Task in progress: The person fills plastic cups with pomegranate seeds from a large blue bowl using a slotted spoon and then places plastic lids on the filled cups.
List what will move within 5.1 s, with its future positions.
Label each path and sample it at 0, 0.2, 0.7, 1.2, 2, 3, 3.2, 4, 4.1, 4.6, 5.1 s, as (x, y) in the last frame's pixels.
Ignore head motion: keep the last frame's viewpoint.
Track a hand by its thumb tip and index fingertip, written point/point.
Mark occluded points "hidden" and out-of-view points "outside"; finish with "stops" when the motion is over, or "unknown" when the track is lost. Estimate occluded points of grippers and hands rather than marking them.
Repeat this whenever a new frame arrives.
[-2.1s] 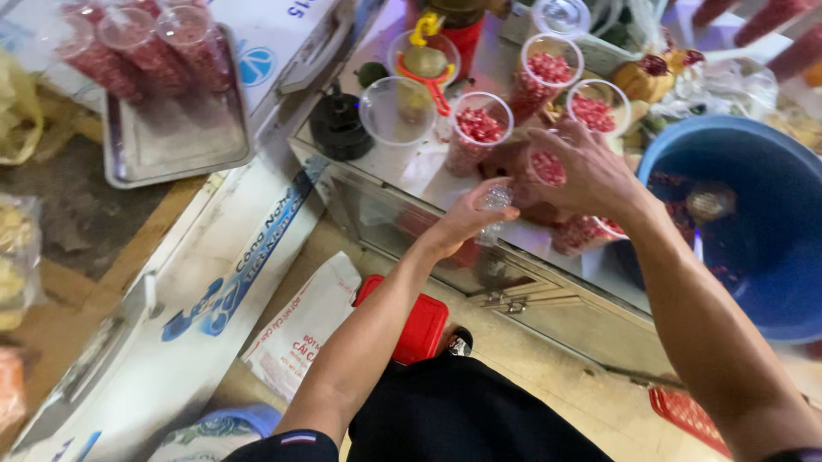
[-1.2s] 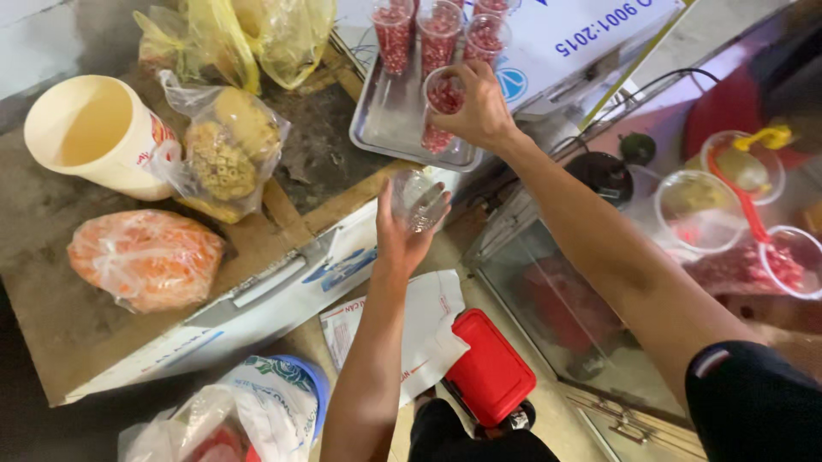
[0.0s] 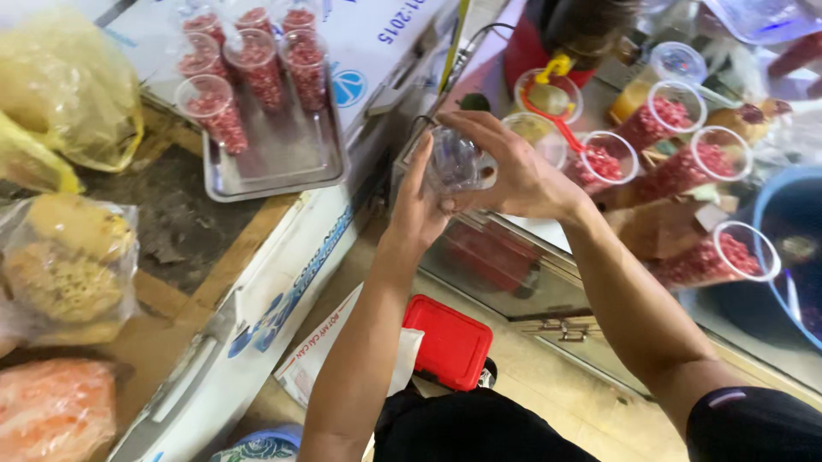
clear plastic cup of pomegranate seeds: (596, 166) (596, 166) (570, 186) (572, 194) (280, 124) (257, 103) stops
clear plastic cup of pomegranate seeds: (719, 258) (719, 258) (719, 258) (719, 258) (719, 258) (719, 258) (719, 258) (686, 281) (685, 280) (668, 282) (399, 171)
stack of clear plastic lids: (452, 160) (541, 195) (529, 239) (498, 228) (287, 230) (436, 174) (528, 196) (614, 288) (614, 290) (574, 269) (337, 216)
left hand: (421, 138)/(460, 134) (520, 163)/(560, 167) (522, 208)/(539, 207) (482, 196)/(508, 194) (244, 220)/(279, 202) (403, 148)/(438, 142) (499, 166)/(538, 170) (623, 254)/(630, 261) (623, 259)/(629, 265) (576, 237)/(593, 241) (290, 202)/(332, 180)
right hand: (451, 212)/(443, 115) (540, 228)/(561, 134) (557, 184)/(573, 146) (567, 214)/(580, 150) (277, 143)/(270, 91) (430, 214)/(420, 130) (518, 236)/(528, 147) (674, 283)/(690, 242) (680, 277)/(682, 243) (653, 301)/(658, 239) (401, 192)/(397, 132)

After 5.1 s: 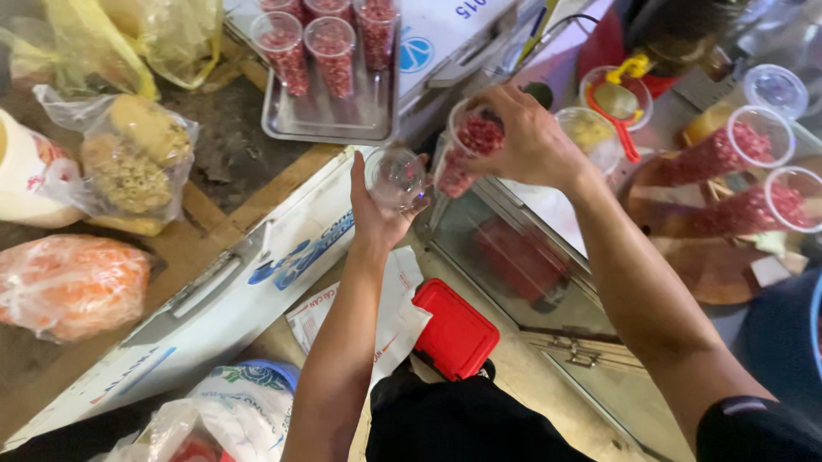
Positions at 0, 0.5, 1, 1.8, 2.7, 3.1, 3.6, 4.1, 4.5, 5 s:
clear plastic cup of pomegranate seeds: (469, 145) (385, 60) (385, 68) (373, 61) stops
clear plastic cup of pomegranate seeds: (767, 205) (767, 205) (767, 205) (767, 205) (733, 206) (617, 194) (342, 103) (278, 95) stops
stack of clear plastic lids: (396, 180) (356, 186) (378, 167) (666, 209) (634, 225) (485, 166) (334, 183) (314, 188) (381, 150) (604, 151)
left hand: (355, 156)/(398, 144) (315, 168)/(358, 153) (339, 148)/(383, 138) (658, 158)/(696, 170) (631, 178)/(664, 199) (443, 125)/(510, 128) (293, 168)/(328, 153) (278, 175)/(308, 159) (338, 123)/(389, 116) (571, 103)/(620, 111)
right hand: (466, 166)/(476, 104) (378, 69)/(384, 26) (372, 81)/(384, 35) (692, 210)/(755, 133) (709, 212)/(770, 167) (607, 214)/(629, 140) (336, 116)/(331, 58) (277, 113)/(266, 67) (360, 133)/(352, 85) (612, 187)/(648, 89)

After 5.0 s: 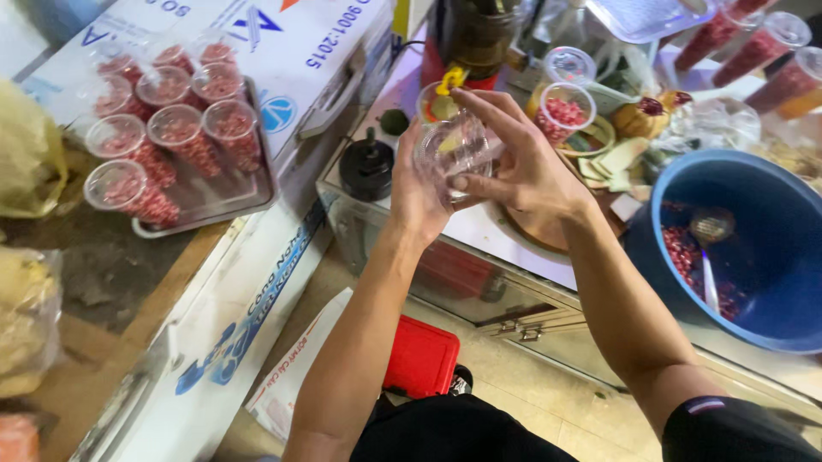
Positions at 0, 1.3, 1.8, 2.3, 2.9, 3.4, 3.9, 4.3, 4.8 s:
clear plastic cup of pomegranate seeds: (560, 115) (535, 107) (240, 124) (196, 174) (221, 161) hidden hidden hidden hidden
stack of clear plastic lids: (450, 159) (414, 164) (261, 228) (215, 256) (384, 170) hidden hidden hidden hidden
left hand: (408, 124)/(460, 117) (366, 151)/(412, 136) (231, 226)/(242, 187) (183, 251)/(196, 227) (343, 139)/(389, 131) (665, 240)/(705, 256) (799, 319)/(811, 333) outside outside
right hand: (455, 194)/(459, 97) (522, 128)/(533, 51) (248, 143)/(225, 70) (205, 193)/(187, 148) (378, 220)/(358, 133) (764, 291)/outside outside outside outside

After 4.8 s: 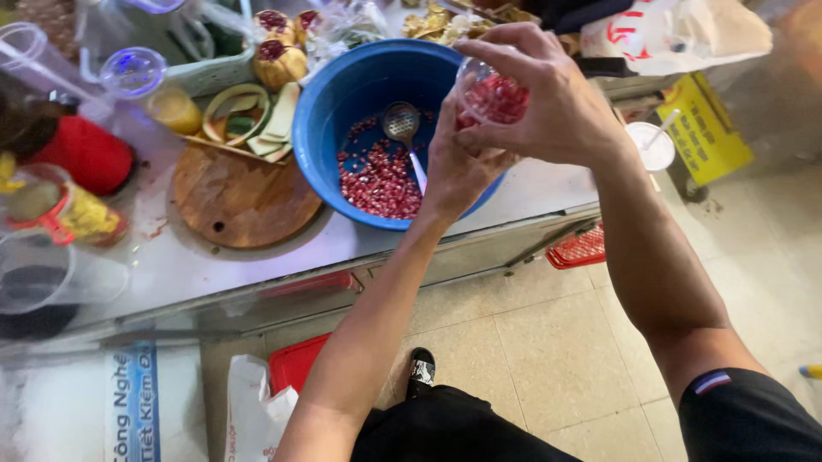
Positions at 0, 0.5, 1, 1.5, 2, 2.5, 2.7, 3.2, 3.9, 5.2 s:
clear plastic cup of pomegranate seeds: (489, 100) (277, 171) (250, 194) (278, 184) (303, 190) (323, 190) (306, 182) (255, 198) (267, 210) outside
clear plastic lid: (493, 87) (358, 107) (344, 161) (344, 161) (344, 161) (344, 161) (344, 161) (344, 161) (351, 160) outside
metal slotted spoon: (411, 150) (411, 150) (419, 149) (462, 113) (453, 158) (414, 117) (372, 150) (440, 108) (386, 111) hidden
left hand: (523, 150)/(469, 79) (338, 187)/(290, 149) (315, 205)/(268, 172) (333, 207)/(292, 168) (352, 215)/(309, 170) (364, 207)/(318, 162) (359, 199)/(301, 150) (323, 204)/(259, 170) (323, 216)/(266, 185) (19, 359)/outside
right hand: (471, 138)/(464, 47) (354, 88)/(359, 84) (445, 174)/(422, 167) (452, 100)/(466, 110) (452, 141)/(455, 147) (447, 88)/(438, 102) (396, 142)/(394, 139) (454, 88)/(451, 95) (370, 164)/(383, 131) outside

